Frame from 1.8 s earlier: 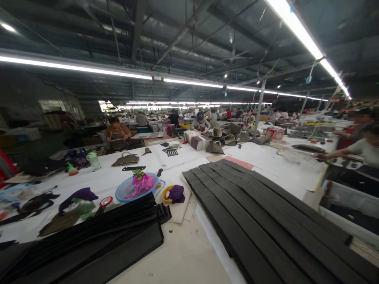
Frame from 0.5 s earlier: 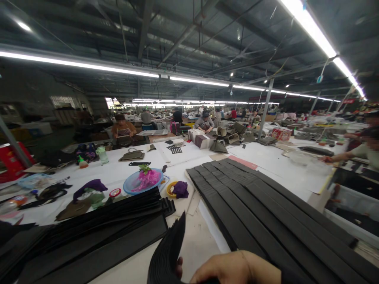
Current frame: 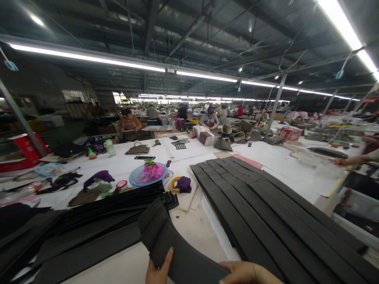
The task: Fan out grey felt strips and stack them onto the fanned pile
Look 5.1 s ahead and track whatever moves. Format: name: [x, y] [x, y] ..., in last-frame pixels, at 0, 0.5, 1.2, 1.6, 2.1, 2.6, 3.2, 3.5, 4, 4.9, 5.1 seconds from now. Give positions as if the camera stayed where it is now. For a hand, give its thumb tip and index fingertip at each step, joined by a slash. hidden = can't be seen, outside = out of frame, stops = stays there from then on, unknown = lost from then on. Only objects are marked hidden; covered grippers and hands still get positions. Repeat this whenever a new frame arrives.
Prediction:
fanned bunch of grey felt strips: [198, 268] [208, 268] outside outside outside outside outside outside outside outside outside
left hand: [168, 249]/[162, 246] [164, 257]/[167, 252] [165, 267]/[162, 259] [164, 274]/[158, 271] outside/[157, 272] outside/[160, 272] [162, 278]/[162, 281] [159, 277]/[159, 270] [158, 274]/[159, 273] [155, 268]/[154, 273] [153, 267]/[152, 271]
right hand: outside/[215, 282] outside/[216, 275] outside/[221, 283] outside/[197, 266] outside/[188, 275] outside/[191, 275] outside/[194, 277] outside/[192, 276] outside/[195, 278] outside/[193, 277] outside/[190, 275]

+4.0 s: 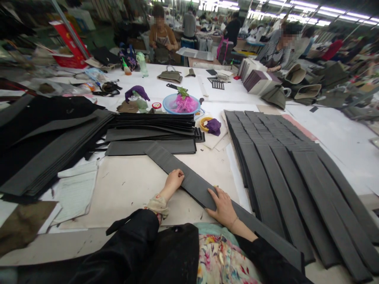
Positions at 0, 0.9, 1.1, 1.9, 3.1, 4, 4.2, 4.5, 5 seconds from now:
fanned bunch of grey felt strips: [207, 195] [207, 194] [206, 193] [202, 190] stops
left hand: [182, 176]/[183, 176] [181, 173]/[179, 175] [179, 171]/[178, 173] [174, 168]/[173, 170] [167, 164]/[166, 163] [163, 162]/[163, 163] [163, 162]/[163, 161] [163, 163]/[163, 162] [167, 162]/[167, 165]
right hand: [209, 209]/[209, 190] [208, 207]/[208, 189] [206, 205]/[206, 187] [202, 202]/[203, 182] [199, 200]/[200, 180] [198, 199]/[199, 180] [198, 199]/[200, 180] [198, 199]/[200, 180] [201, 202]/[202, 182]

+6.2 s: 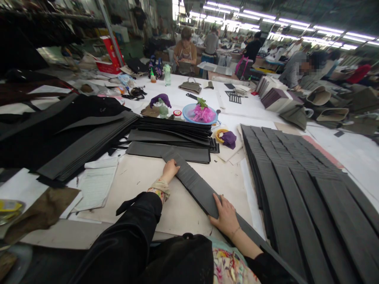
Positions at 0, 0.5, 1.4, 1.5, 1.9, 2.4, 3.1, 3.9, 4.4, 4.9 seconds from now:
fanned bunch of grey felt strips: [212, 202] [212, 201] [211, 200] [210, 200] [210, 200] [210, 201] [214, 203] [214, 203] [267, 222] outside
left hand: [178, 166]/[176, 164] [177, 164]/[176, 166] [174, 161]/[173, 163] [173, 160]/[172, 162] [172, 159]/[171, 161] [172, 159]/[171, 161] [179, 166]/[184, 170] [201, 192]/[197, 187] unknown
right hand: [213, 216]/[215, 195] [212, 214]/[214, 194] [209, 212]/[211, 191] [208, 210]/[210, 190] [207, 209]/[209, 189] [208, 210]/[210, 190] [207, 210]/[211, 190] [237, 214]/[233, 210] [315, 258]/[301, 248] outside

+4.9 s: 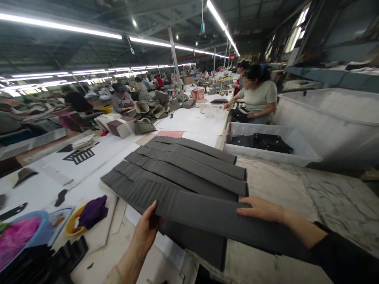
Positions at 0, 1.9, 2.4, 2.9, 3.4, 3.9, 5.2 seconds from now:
fanned bunch of grey felt strips: [219, 217] [220, 155] stops
left hand: [157, 204]/[158, 203] [197, 155]/[196, 151] unknown
right hand: [238, 212]/[239, 214] [226, 152]/[227, 149] [201, 179]/[199, 171] outside outside outside outside

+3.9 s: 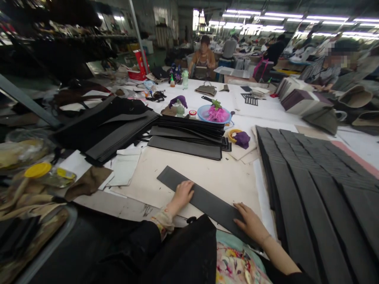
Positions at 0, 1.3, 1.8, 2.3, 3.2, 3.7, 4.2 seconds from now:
single grey felt strip: [207, 204] [201, 197] [204, 195] [250, 203] [298, 215] [299, 207] [290, 190]
left hand: [192, 192]/[194, 184] [167, 172]/[164, 175] unknown
right hand: [238, 221]/[235, 206] [229, 218]/[233, 203] [228, 220]/[233, 205] [290, 241]/[285, 240] [338, 277]/[334, 271] unknown

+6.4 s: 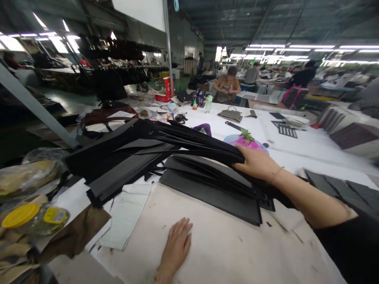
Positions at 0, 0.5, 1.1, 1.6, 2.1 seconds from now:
thick bundle of dark grey felt strips: [216, 150] [221, 270] [224, 251] [215, 247] [222, 260]
left hand: [186, 234]/[192, 223] outside [232, 269]/[237, 237] [236, 276]/[239, 238] [211, 270]/[220, 244]
right hand: [235, 163]/[235, 149] outside/[240, 253] outside outside/[313, 263] outside/[266, 267]

